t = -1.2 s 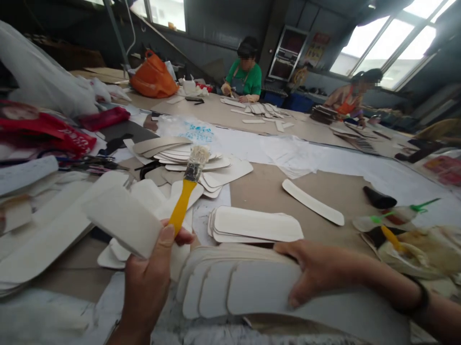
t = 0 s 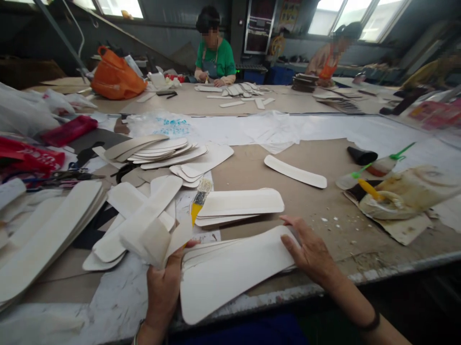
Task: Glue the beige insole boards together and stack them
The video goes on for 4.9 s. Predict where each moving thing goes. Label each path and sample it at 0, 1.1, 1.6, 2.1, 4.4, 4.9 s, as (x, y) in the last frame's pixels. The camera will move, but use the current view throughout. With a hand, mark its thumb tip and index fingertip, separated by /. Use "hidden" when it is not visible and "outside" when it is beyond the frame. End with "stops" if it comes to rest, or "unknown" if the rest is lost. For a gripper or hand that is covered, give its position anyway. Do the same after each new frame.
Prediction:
yellow-handled glue brush: (197, 206) (195, 210) (229, 275) (354, 283) hidden (250, 278)
bundle of thin white strips: (151, 241) (156, 250) (166, 274) (183, 317) hidden (159, 288)
left hand: (183, 241)/(190, 241) (186, 252)/(179, 245) unknown
right hand: (283, 235)/(278, 223) (308, 228)/(288, 222) (249, 296)/(237, 279) (339, 283)/(327, 271) unknown

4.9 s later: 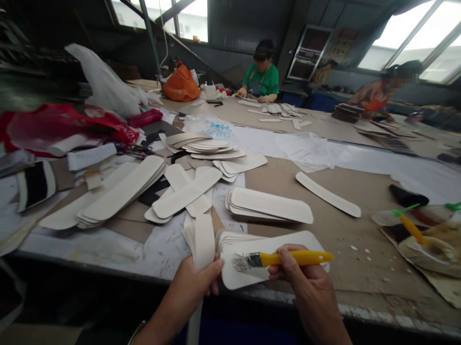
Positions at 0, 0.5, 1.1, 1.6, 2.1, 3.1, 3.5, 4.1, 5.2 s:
yellow-handled glue brush: (285, 259) (293, 261) (323, 271) (294, 261) (266, 275) (251, 244) (248, 243) (326, 249) (331, 244)
bundle of thin white strips: (202, 247) (202, 246) (200, 246) (202, 251) (216, 271) (202, 251) (200, 241) stops
thin white strip: hidden hidden hidden hidden (249, 249) (265, 278) (264, 274) (266, 259) (266, 258)
left hand: (224, 258)/(220, 268) (224, 259)/(219, 275) (227, 256)/(220, 262) (221, 257)/(223, 294) (243, 288)/(243, 289) (223, 260)/(218, 278) (224, 252)/(217, 260) (225, 253)/(215, 259) (226, 251)/(215, 256)
right hand: (283, 249)/(280, 250) (285, 253)/(287, 253) (316, 268)/(307, 259) (275, 252)/(267, 262) (242, 270)/(244, 280) (252, 259)/(264, 257) (249, 259)/(262, 254) (315, 250)/(317, 258) (320, 239)/(322, 249)

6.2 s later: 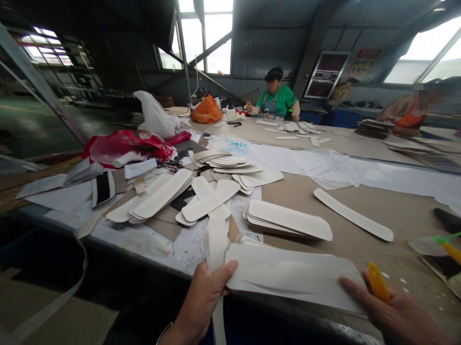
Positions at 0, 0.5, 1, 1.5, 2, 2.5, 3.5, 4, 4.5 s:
yellow-handled glue brush: (379, 286) (392, 303) (398, 303) (378, 294) (385, 295) (353, 227) (306, 264) (384, 286) (347, 302)
bundle of thin white strips: (217, 251) (221, 252) (225, 248) (222, 248) (230, 242) (226, 232) (229, 245) (230, 246) (230, 249)
beige insole board: (294, 277) (291, 281) (288, 277) (285, 276) (291, 274) (289, 223) stops
thin white strip: (294, 275) (289, 282) (286, 278) (284, 277) (290, 275) (288, 223) stops
left hand: (240, 258)/(238, 261) (244, 261)/(237, 256) (242, 256)/(236, 262) (244, 262)/(235, 263) (252, 255)/(245, 265) (245, 244)/(239, 251) (247, 260)/(242, 270) (249, 263)/(240, 279) (252, 265)/(243, 282)
right hand: (343, 273)/(359, 303) (360, 284)/(355, 297) (373, 275)/(368, 303) (348, 278)/(345, 292) (353, 277)/(359, 305) (338, 221)/(348, 238) (290, 253)/(293, 261) (354, 267)/(356, 273) (324, 282)/(317, 276)

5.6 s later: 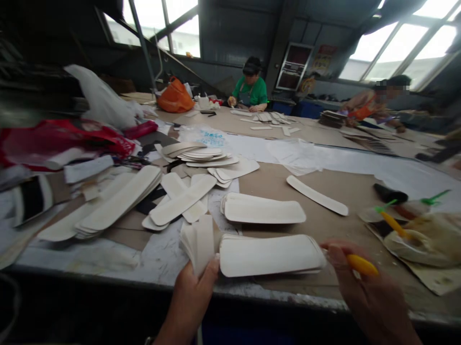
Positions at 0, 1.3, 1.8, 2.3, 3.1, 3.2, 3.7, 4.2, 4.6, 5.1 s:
yellow-handled glue brush: (357, 263) (275, 269) (260, 241) (244, 241) (313, 247) (308, 247) (301, 249) (328, 252) (343, 256) (335, 265)
bundle of thin white strips: (201, 246) (223, 278) (196, 282) (200, 248) (205, 245) (206, 245) (206, 246) (203, 254) (192, 261) (197, 262)
thin white strip: hidden (256, 262) (272, 269) (268, 265) (267, 260) (266, 260) (262, 259) (264, 261) (270, 261) (269, 262)
left hand: (219, 257)/(214, 277) (247, 291)/(250, 302) (209, 278)/(207, 294) (217, 251)/(221, 273) (226, 254)/(218, 266) (227, 255)/(219, 268) (226, 256)/(219, 266) (225, 258)/(216, 265) (219, 260)/(213, 265) (217, 253)/(213, 263)
right hand: (327, 250)/(322, 251) (257, 261)/(256, 270) (248, 254)/(263, 261) (241, 253)/(254, 254) (312, 250)/(312, 256) (312, 251)/(310, 254) (308, 250)/(308, 252) (323, 248)/(319, 257) (314, 246)/(321, 257) (312, 256)/(314, 265)

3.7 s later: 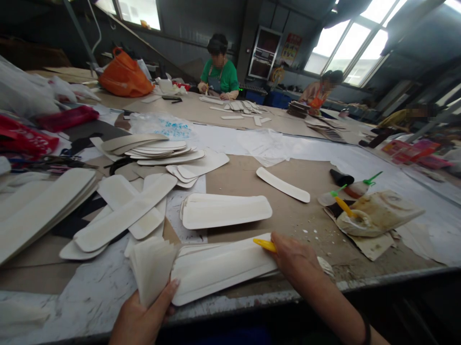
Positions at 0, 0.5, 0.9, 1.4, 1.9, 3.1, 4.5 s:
yellow-handled glue brush: (268, 246) (292, 247) (304, 252) (297, 265) (276, 193) (239, 269) (236, 296)
bundle of thin white strips: (152, 271) (148, 282) (125, 301) (128, 305) (135, 229) (161, 279) (159, 283)
beige insole board: (225, 269) (226, 273) (226, 279) (224, 283) (220, 216) (213, 223) (213, 223)
thin white strip: (225, 269) (227, 272) (231, 274) (228, 278) (221, 217) (213, 223) (213, 223)
left hand: (180, 278)/(172, 292) (177, 282)/(170, 288) (162, 293)/(162, 293) (157, 286)/(156, 296) (168, 232)/(166, 242) (186, 291)/(183, 312) (189, 290)/(184, 316)
right hand: (274, 247)/(274, 249) (287, 244)/(284, 252) (278, 246)/(285, 254) (275, 260)/(278, 266) (267, 192)/(277, 204) (221, 263)/(225, 269) (225, 287)/(222, 292)

